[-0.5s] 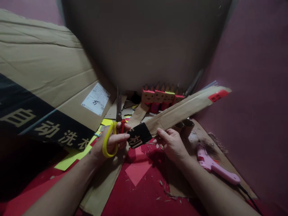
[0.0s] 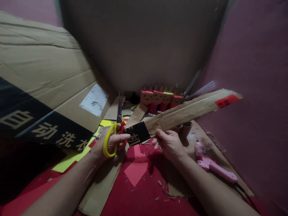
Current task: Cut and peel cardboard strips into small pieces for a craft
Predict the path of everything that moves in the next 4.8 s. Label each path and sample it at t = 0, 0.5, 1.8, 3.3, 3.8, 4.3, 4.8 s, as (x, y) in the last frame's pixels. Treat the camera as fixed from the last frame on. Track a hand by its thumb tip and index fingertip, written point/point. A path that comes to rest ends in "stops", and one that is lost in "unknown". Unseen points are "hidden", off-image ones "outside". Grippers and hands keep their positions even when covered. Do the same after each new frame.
yellow and red handled scissors: (118, 123) (112, 119) (104, 116) (136, 128) (144, 124) stops
cardboard strip with black end and red label: (179, 116) (170, 118) (165, 117) hidden (166, 123) (163, 125) (160, 127)
left hand: (131, 135)/(126, 134) (127, 129)/(121, 124) (118, 123)/(111, 120) (130, 130)/(127, 133) (133, 128)/(133, 131) (129, 129)/(129, 132) (130, 130)/(129, 132)
right hand: (156, 130)/(154, 136) (167, 121)/(165, 121) (195, 107)/(196, 105) unknown

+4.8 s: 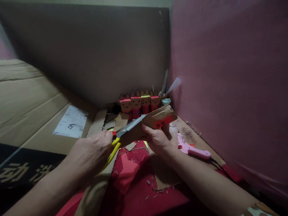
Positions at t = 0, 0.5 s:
yellow and red handled scissors: (120, 135) (120, 153)
cardboard strip with black end and red label: (135, 132) (124, 130)
left hand: (108, 143)/(108, 146) (117, 161)/(115, 162)

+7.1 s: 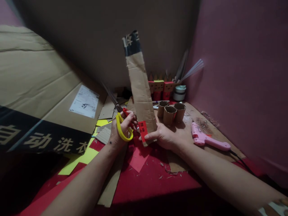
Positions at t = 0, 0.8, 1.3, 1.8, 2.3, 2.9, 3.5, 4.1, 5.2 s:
yellow and red handled scissors: (119, 112) (135, 118) (135, 118) (128, 114) (121, 111) (127, 115) (133, 116) (127, 113) (125, 115)
cardboard strip with black end and red label: (141, 90) (191, 61) (182, 66) (154, 86) (133, 93) (141, 96) (150, 96) (175, 86) hidden
left hand: (135, 114)/(133, 113) (147, 131)/(147, 127) (147, 132)/(146, 127) (142, 119)/(140, 118) (138, 119)/(131, 115) (141, 122)/(135, 119) (142, 126)/(137, 123) (141, 117)/(137, 119) (137, 122)/(136, 117)
right hand: (146, 140)/(139, 125) (150, 130)/(149, 126) (149, 129)/(147, 123) (146, 129)/(142, 120) (146, 130)/(142, 133) (145, 132)/(139, 128) (145, 135)/(141, 127) (147, 125)/(144, 124) unknown

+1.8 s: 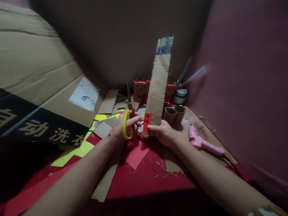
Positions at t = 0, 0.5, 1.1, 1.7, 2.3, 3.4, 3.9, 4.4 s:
yellow and red handled scissors: (130, 111) (124, 107) (128, 111) (134, 113) (129, 109) (127, 111) (128, 132) (122, 133)
cardboard strip with black end and red label: (158, 86) (137, 91) (145, 95) (153, 96) (179, 88) hidden (226, 135) (204, 139)
left hand: (143, 117)/(140, 116) (139, 116)/(133, 112) (142, 119)/(136, 117) (143, 124)/(137, 121) (143, 115)/(137, 117) (138, 119)/(138, 114) (124, 144)/(127, 144) (119, 146)/(122, 139)
right hand: (147, 127)/(143, 118) (146, 128)/(141, 131) (145, 130)/(139, 126) (144, 133)/(141, 125) (148, 123)/(145, 122) unknown

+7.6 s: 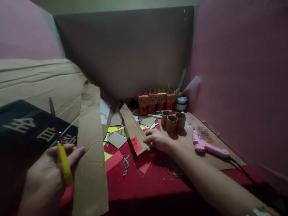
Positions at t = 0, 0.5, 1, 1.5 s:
yellow and red handled scissors: (59, 143) (113, 120) (128, 114) (141, 121)
cardboard strip with black end and red label: (131, 125) (132, 122) (134, 119) (134, 119)
plain brown cardboard strip: (91, 150) (132, 124) (144, 117) (189, 80)
left hand: (88, 148)/(75, 147) (130, 127)/(121, 126) (142, 119)/(136, 121) (153, 133)/(147, 127)
right hand: (143, 143)/(143, 141) (138, 152)/(132, 145) (145, 142)/(141, 132) (156, 122)/(156, 119)

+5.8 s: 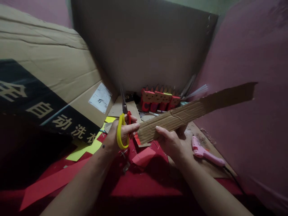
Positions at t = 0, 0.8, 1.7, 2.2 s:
yellow and red handled scissors: (125, 115) (107, 117) (110, 113) (118, 123)
plain brown cardboard strip: (191, 112) (145, 146) (150, 150) (156, 102)
left hand: (142, 125)/(136, 123) (127, 111)/(125, 112) (126, 110)/(126, 114) (120, 118)/(117, 114)

